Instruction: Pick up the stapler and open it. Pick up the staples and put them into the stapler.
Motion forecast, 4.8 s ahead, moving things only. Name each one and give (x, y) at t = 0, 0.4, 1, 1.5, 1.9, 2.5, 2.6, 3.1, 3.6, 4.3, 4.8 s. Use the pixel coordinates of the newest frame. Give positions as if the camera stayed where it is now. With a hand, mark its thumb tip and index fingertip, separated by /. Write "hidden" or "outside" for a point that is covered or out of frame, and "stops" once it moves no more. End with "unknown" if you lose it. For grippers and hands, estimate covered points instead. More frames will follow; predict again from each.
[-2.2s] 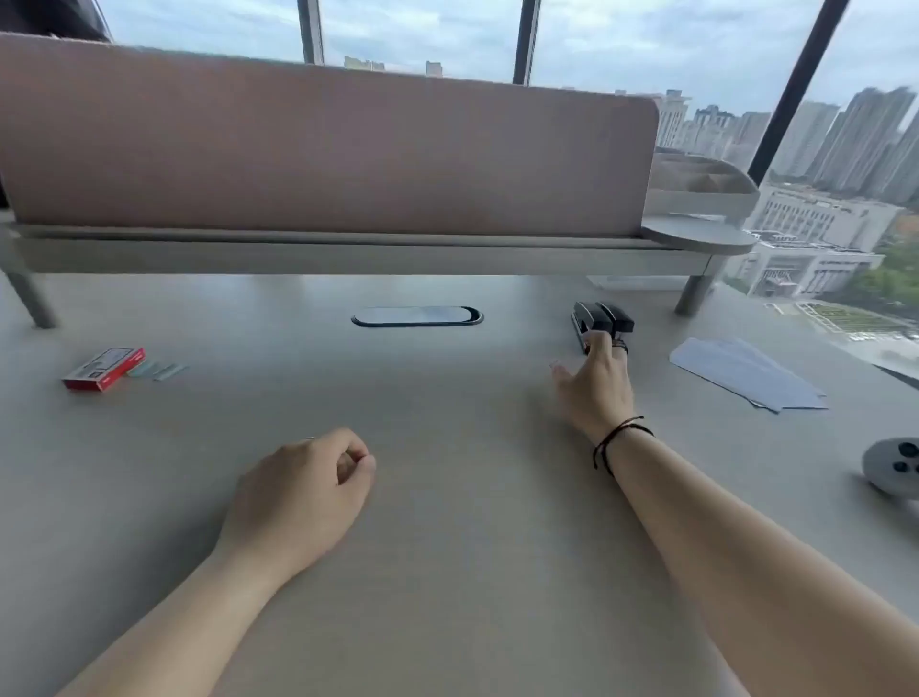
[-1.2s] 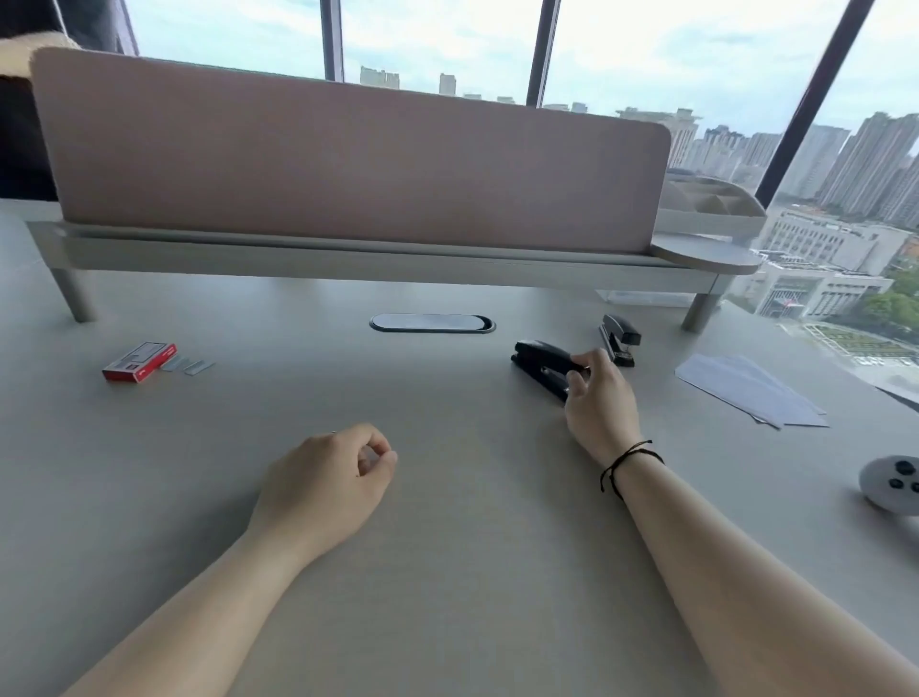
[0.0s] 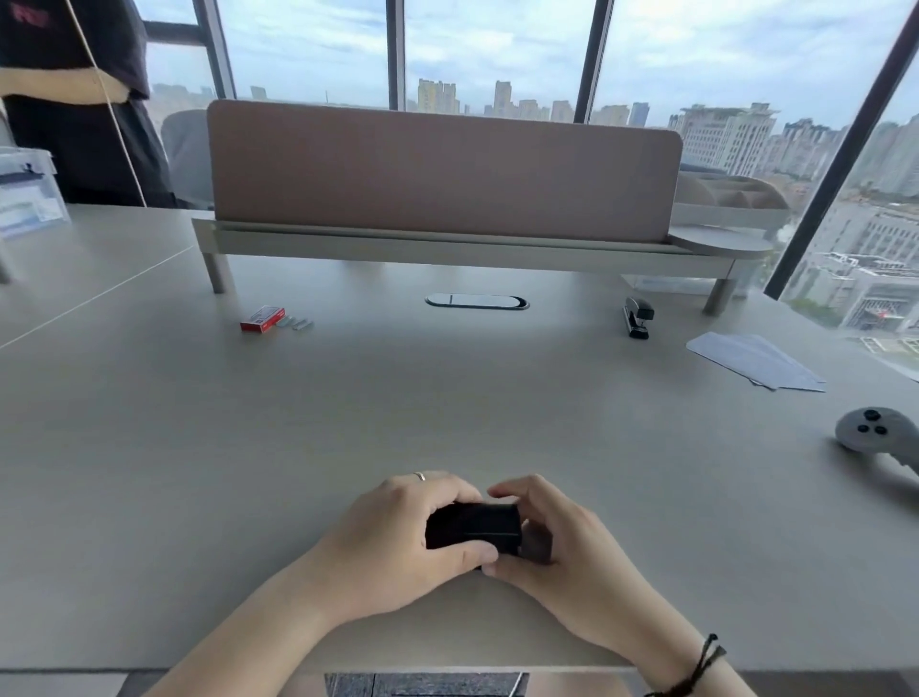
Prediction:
black stapler: (471, 529) (477, 536) (407, 537) (390, 550) (404, 557) stops
strip of staples: (303, 325) (303, 325) (303, 325) (303, 325) (303, 325) (303, 325) (303, 325) (303, 325) (311, 326) (426, 405) (472, 441)
left hand: (493, 550)/(493, 514) (508, 556)/(498, 510) (341, 487)/(352, 465) (294, 578)/(306, 529) (303, 540)/(311, 500) (290, 369)/(293, 374) (272, 356)/(278, 363) (268, 351)/(272, 356) (265, 348)/(272, 353) (339, 389)/(341, 392) (456, 442)/(464, 454)
right hand: (483, 566)/(486, 501) (484, 569)/(497, 522) (487, 575)/(500, 536) (487, 578)/(499, 540) (484, 582)/(483, 514) (357, 380)/(367, 371) (336, 364)/(346, 353) (283, 328)/(311, 316) (296, 328)/(307, 328) (419, 426)/(422, 399) (450, 470)/(470, 432)

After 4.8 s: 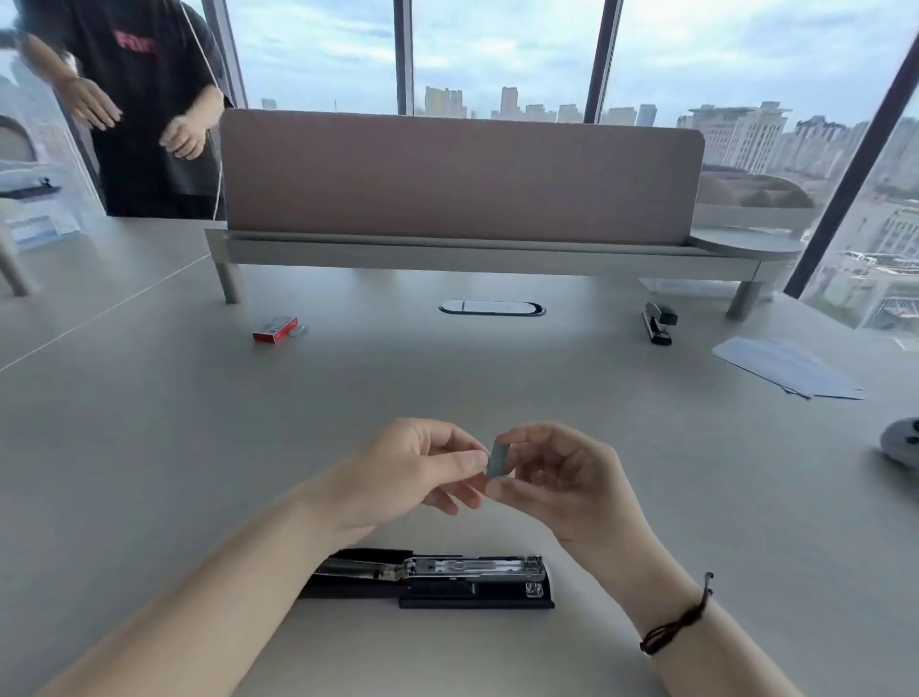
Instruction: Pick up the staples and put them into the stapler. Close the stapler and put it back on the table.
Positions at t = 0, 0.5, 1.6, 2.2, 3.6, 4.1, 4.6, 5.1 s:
black stapler: (424, 578) (424, 578) (424, 578) (424, 578) (438, 578) (415, 571) (420, 564) (474, 556)
strip of staples: (497, 460) (495, 473) (484, 562) (491, 570) (514, 567) (514, 567) (514, 567) hidden
left hand: (479, 460)/(488, 472) (500, 477)/(495, 467) (482, 575)/(489, 541) (477, 585)/(476, 578) (436, 595)/(434, 554) (338, 603)/(357, 556) (344, 567)/(347, 486) (484, 577)/(488, 526)
right hand: (475, 492)/(495, 450) (482, 505)/(502, 469) (506, 575)/(507, 553) (502, 588)/(502, 555) (498, 594)/(501, 565) (490, 596)/(499, 569) (486, 598)/(496, 573) (493, 598)/(502, 551)

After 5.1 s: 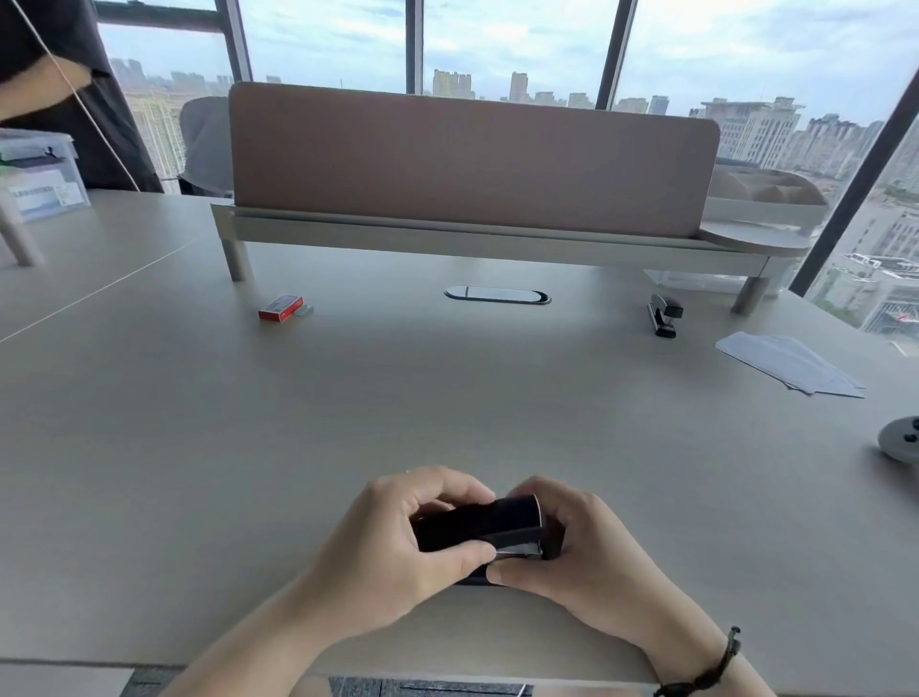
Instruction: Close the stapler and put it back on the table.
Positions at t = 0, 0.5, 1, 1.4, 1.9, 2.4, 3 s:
black stapler: (475, 535) (479, 547) (480, 551) (485, 545) (485, 541) (529, 483) (603, 366)
left hand: (487, 552)/(493, 503) (488, 562)/(494, 515) (488, 567)/(496, 525) (473, 554)/(486, 520) (475, 549)/(486, 488) (529, 499)/(538, 443) (622, 369)/(593, 341)
right hand: (494, 573)/(504, 529) (521, 527)/(531, 521) (522, 542)/(532, 531) (510, 580)/(521, 537) (509, 554)/(503, 530) (548, 498)/(541, 475) (622, 377)/(609, 359)

